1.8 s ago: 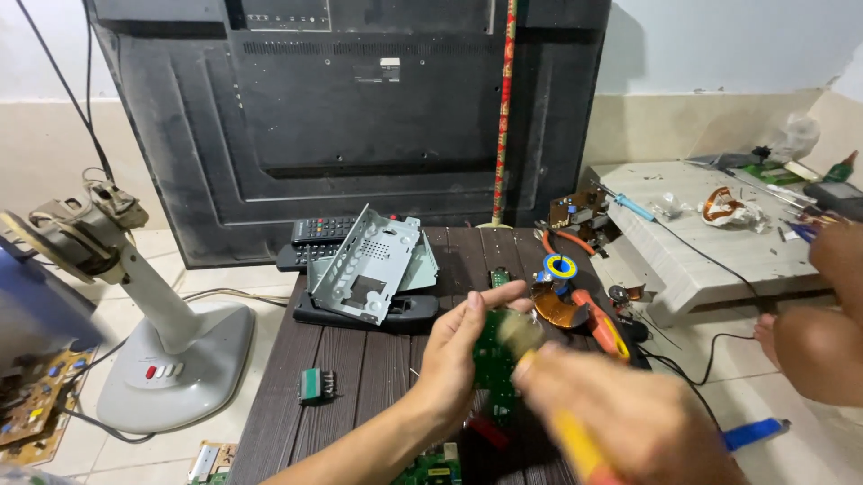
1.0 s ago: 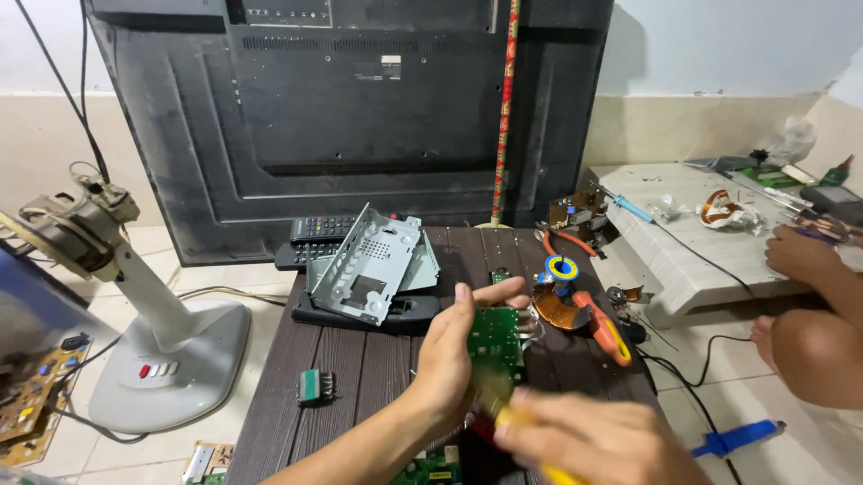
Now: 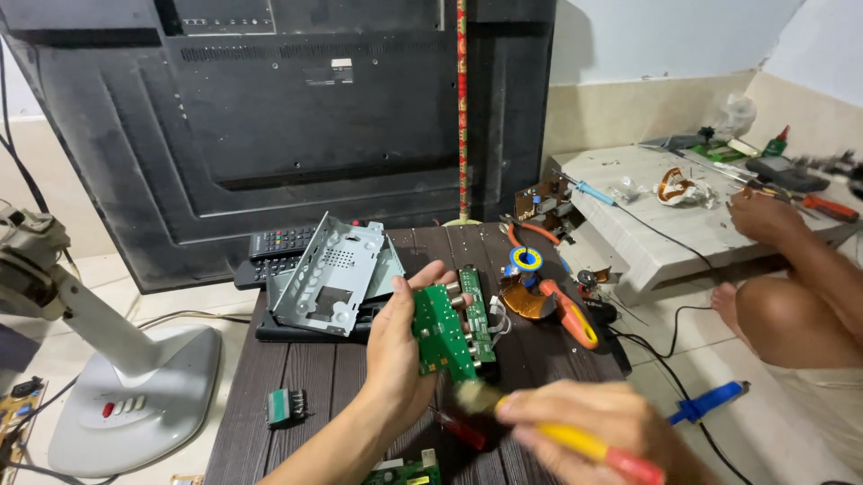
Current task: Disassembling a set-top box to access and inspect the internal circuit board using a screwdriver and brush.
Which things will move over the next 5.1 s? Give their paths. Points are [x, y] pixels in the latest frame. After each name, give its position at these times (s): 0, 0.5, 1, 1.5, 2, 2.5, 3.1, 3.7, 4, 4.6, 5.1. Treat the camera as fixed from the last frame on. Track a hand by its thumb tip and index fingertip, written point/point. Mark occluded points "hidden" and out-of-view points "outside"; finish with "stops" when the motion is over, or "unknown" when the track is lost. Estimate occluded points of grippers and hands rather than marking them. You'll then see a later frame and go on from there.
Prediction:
yellow-handled paintbrush: [556, 431] [582, 400] [590, 382] [579, 408] [511, 444] [513, 427] [524, 417] [525, 416] [552, 426] [582, 395] [549, 436]
green set-top box circuit board: [442, 337] [448, 348] [456, 356] [452, 364] [428, 376] [420, 366] [435, 374] [432, 381] [421, 377] [409, 390] [403, 396]
left hand: [396, 279]/[440, 269] [403, 282]/[452, 276] [414, 285]/[468, 283] [407, 281]/[462, 277] [399, 278]/[436, 326] [376, 270]/[397, 315] [397, 284]/[422, 312] [407, 276]/[419, 326] [405, 274]/[409, 336] [404, 272]/[405, 346] [388, 269]/[398, 349]
right hand: [536, 438]/[517, 415] [554, 401]/[547, 380] [549, 380]/[547, 362] [549, 399]/[551, 377] [499, 450]/[494, 419] [497, 455]/[498, 431] [498, 432]/[487, 410] [510, 411]/[498, 391] [527, 419]/[518, 398] [554, 403]/[553, 416] [542, 431]/[584, 445]

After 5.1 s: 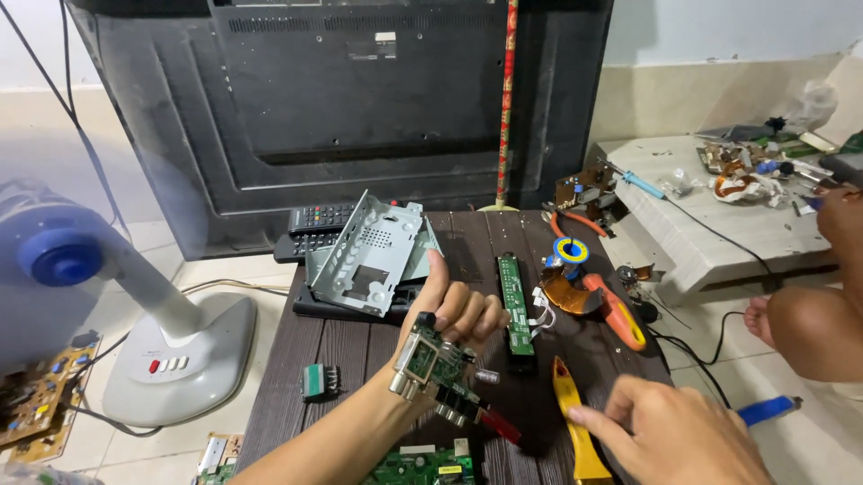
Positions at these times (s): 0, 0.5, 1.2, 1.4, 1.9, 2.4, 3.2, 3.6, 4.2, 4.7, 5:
yellow-handled paintbrush: [577, 424] [566, 391] stops
green set-top box circuit board: [437, 373] [453, 285] [486, 287] [486, 283] [482, 271] [480, 278] [485, 277] stops
left hand: [426, 246]/[434, 326] [385, 217]/[448, 243] [469, 268]/[514, 254] [466, 272]/[500, 248] [460, 273]/[488, 242] [452, 268]/[486, 241] [461, 271]/[493, 247] [464, 272]/[493, 244] [465, 274]/[494, 247] stops
right hand: [573, 419]/[617, 437] [514, 293]/[504, 270] [512, 282]/[505, 263] [506, 285]/[507, 264] [507, 288]/[511, 275] [503, 294]/[507, 282] [504, 296]/[505, 283] [507, 296]/[510, 283] [500, 297]/[493, 273] [503, 297]/[491, 284] [500, 300]/[490, 282]

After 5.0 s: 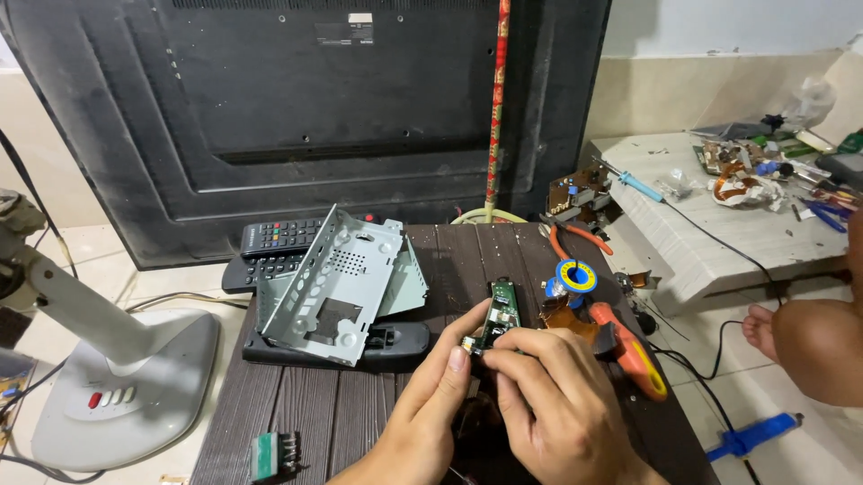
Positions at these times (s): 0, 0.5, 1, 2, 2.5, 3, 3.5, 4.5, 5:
yellow-handled paintbrush: [569, 463] [569, 463] [569, 463] [569, 463] [569, 463] [569, 463] [532, 343] [514, 388] [463, 441]
green set-top box circuit board: [485, 345] [479, 344] [481, 345] [481, 363] [461, 365] [457, 343] [465, 356] [451, 362] [444, 332]
left hand: [461, 354]/[494, 307] [453, 349]/[489, 303] [449, 350]/[482, 299] [451, 349]/[489, 305] [429, 334]/[486, 306] [488, 384]/[482, 304] [477, 380]/[485, 336] [443, 340]/[478, 320] [406, 308]/[459, 300]
right hand: [500, 374]/[488, 354] [493, 377]/[483, 356] [505, 372]/[504, 352] [511, 374]/[514, 356] [570, 404]/[575, 397] outside/[847, 287] [517, 363]/[518, 324] [511, 377]/[520, 363] [469, 458]/[473, 450]

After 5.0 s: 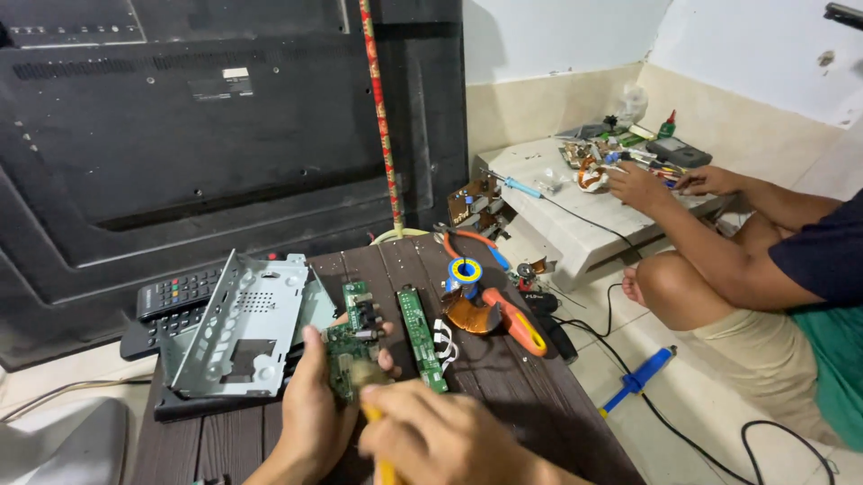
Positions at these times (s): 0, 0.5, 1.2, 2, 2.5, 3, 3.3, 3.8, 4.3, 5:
yellow-handled paintbrush: [378, 431] [420, 418] [452, 384] [424, 412] [438, 394] [449, 350] [464, 434] [466, 466] stops
green set-top box circuit board: [353, 344] [365, 346] [369, 350] [369, 355] [377, 362] [377, 374] [360, 354] stops
left hand: [312, 329]/[363, 311] [324, 332]/[378, 315] [329, 335]/[376, 319] [327, 333]/[372, 327] [341, 339]/[383, 334] [343, 338]/[389, 335] [321, 337]/[366, 324] [326, 350]/[350, 327] [322, 343]/[344, 325] [330, 339]/[354, 324]
right hand: [376, 438]/[377, 429] [405, 453]/[402, 442] [435, 400]/[440, 377] [424, 425]/[414, 403] [423, 408]/[424, 380] [431, 362]/[432, 336] [438, 456]/[460, 430] outside/[538, 393] [552, 442]/[589, 424] [558, 443]/[585, 434]

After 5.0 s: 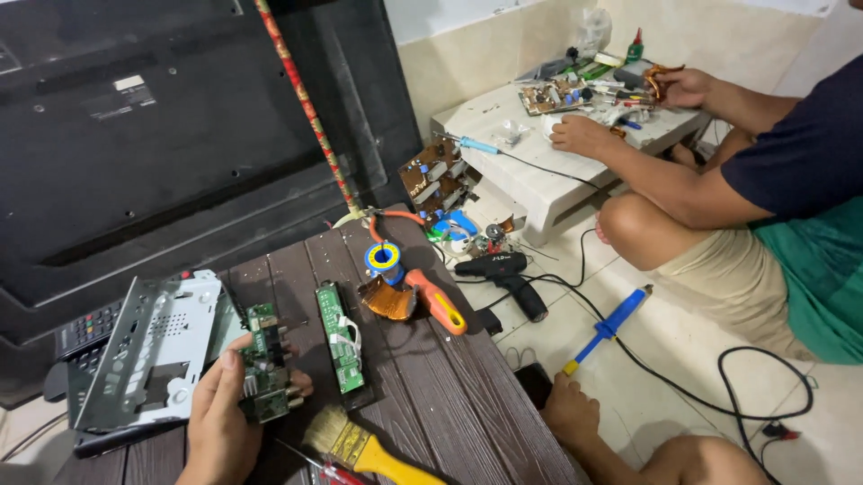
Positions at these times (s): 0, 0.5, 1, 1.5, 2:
green set-top box circuit board: [267, 366] [261, 366] [262, 369] [261, 373] [255, 386]
left hand: [232, 357]/[268, 334] [223, 356]/[262, 334] [226, 358]/[266, 335] [216, 369]/[266, 328] [237, 390]/[254, 325]
right hand: [530, 403]/[558, 390] [551, 392]/[575, 384] [574, 363]/[577, 366] [543, 337]/[546, 328] outside/[403, 456]

